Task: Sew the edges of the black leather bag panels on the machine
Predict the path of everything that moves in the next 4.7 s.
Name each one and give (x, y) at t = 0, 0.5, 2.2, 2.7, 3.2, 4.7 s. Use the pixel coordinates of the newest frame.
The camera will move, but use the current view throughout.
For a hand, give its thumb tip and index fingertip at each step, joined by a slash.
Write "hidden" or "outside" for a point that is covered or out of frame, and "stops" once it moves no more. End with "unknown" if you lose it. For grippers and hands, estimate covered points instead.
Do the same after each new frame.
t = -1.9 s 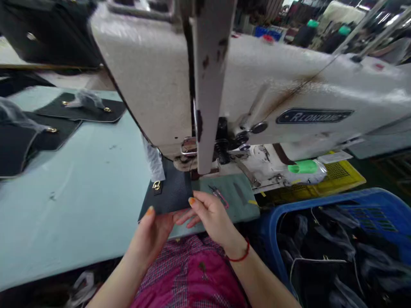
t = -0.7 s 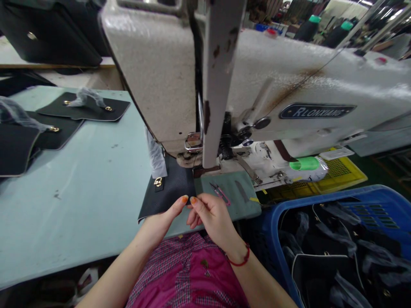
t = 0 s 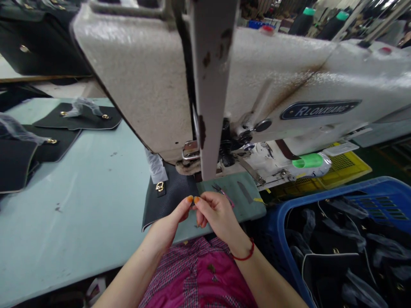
black leather panel with wrapped handle: (167, 192) (161, 181) (150, 204) (155, 199) (148, 198) (146, 203)
left hand: (188, 199)/(192, 205) (187, 181)/(190, 190) (192, 190)/(197, 188) (152, 211)/(153, 182) (168, 210)/(171, 170) (174, 205)/(171, 173)
right hand: (195, 198)/(197, 214) (192, 181)/(191, 195) (206, 193)/(201, 195) (183, 180)/(194, 196) (186, 180)/(197, 195) (196, 191)/(208, 206)

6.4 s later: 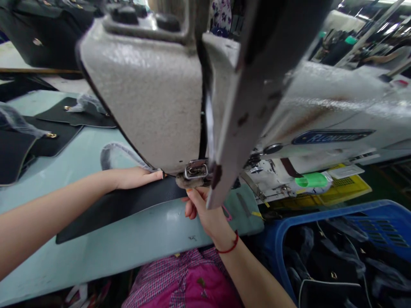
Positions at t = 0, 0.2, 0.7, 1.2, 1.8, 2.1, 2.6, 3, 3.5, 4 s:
black leather panel with wrapped handle: (132, 202) (129, 200) (121, 197) (118, 198) (117, 194) (116, 193) (126, 225) (130, 245) (133, 241) (152, 259)
right hand: (187, 185)/(187, 210) (187, 183)/(182, 203) (187, 183)/(182, 200) (191, 203)/(185, 218) (187, 214)/(182, 228) (187, 215)/(183, 229) (188, 215)/(186, 233) (199, 199)/(189, 201) (177, 189)/(181, 208) (179, 191)/(188, 209)

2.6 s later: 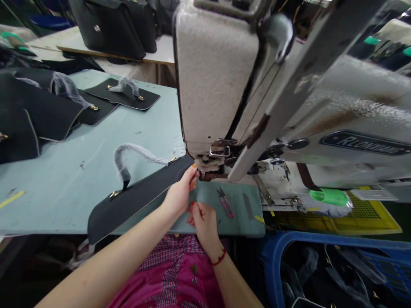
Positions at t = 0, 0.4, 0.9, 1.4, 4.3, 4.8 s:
black leather panel with wrapped handle: (140, 195) (142, 211) (145, 208) (157, 230) (175, 132) (175, 132)
black leather panel with wrapped handle: (124, 94) (124, 94) (124, 94) (124, 94) (116, 84) (126, 93)
left hand: (197, 167)/(195, 179) (193, 184)/(197, 197) unknown
right hand: (194, 202)/(188, 218) (208, 188)/(197, 188) (189, 174)/(189, 193) (191, 176)/(196, 195) unknown

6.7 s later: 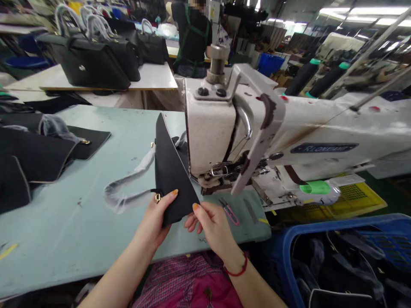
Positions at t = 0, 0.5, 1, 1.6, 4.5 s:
black leather panel with wrapped handle: (183, 151) (183, 151) (183, 151) (183, 151) (169, 145)
black leather panel with wrapped handle: (172, 175) (182, 186) (184, 185) (181, 186) (152, 207)
pink thread snips: (229, 212) (229, 212) (229, 212) (229, 212) (209, 209)
left hand: (179, 191)/(178, 189) (187, 176)/(184, 175) (188, 179)/(189, 178) (187, 187)/(187, 186) (172, 147)/(178, 139)
right hand: (195, 203)/(189, 225) (200, 188)/(190, 200) (202, 187)/(192, 200) (199, 189)/(189, 205) (206, 214)/(206, 211)

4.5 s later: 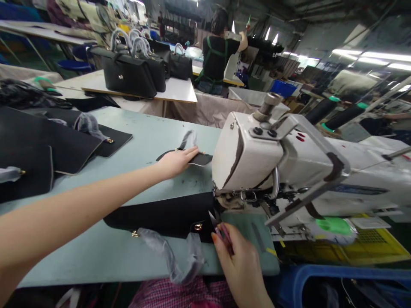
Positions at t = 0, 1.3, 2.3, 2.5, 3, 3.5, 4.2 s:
black leather panel with wrapped handle: (164, 217) (169, 218) (169, 226) (169, 220) (168, 220) (166, 220) (159, 212)
pink thread snips: (220, 229) hidden (245, 254) stops
left hand: (189, 159)/(196, 151) outside/(188, 271) (183, 225)/(187, 217) (184, 219)/(187, 209) (186, 211)/(189, 202) (188, 210)/(190, 200) (182, 210)/(187, 204)
right hand: (217, 235)/(216, 231) (216, 219)/(215, 235) (214, 221)/(221, 239) (214, 214)/(222, 232) (218, 232)/(209, 246) (218, 235)/(212, 251) (213, 233)/(209, 252)

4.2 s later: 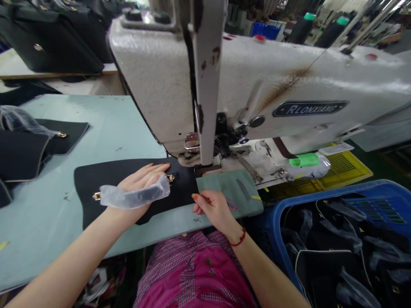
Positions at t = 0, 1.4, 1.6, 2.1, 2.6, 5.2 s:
black leather panel with wrapped handle: (135, 190) (149, 182) (147, 182) (143, 182) (143, 183) (158, 221)
right hand: (193, 195)/(194, 210) (187, 168)/(190, 186) (188, 169)/(190, 186) (190, 171)/(191, 186) (197, 181)/(193, 196) (183, 173)/(191, 190)

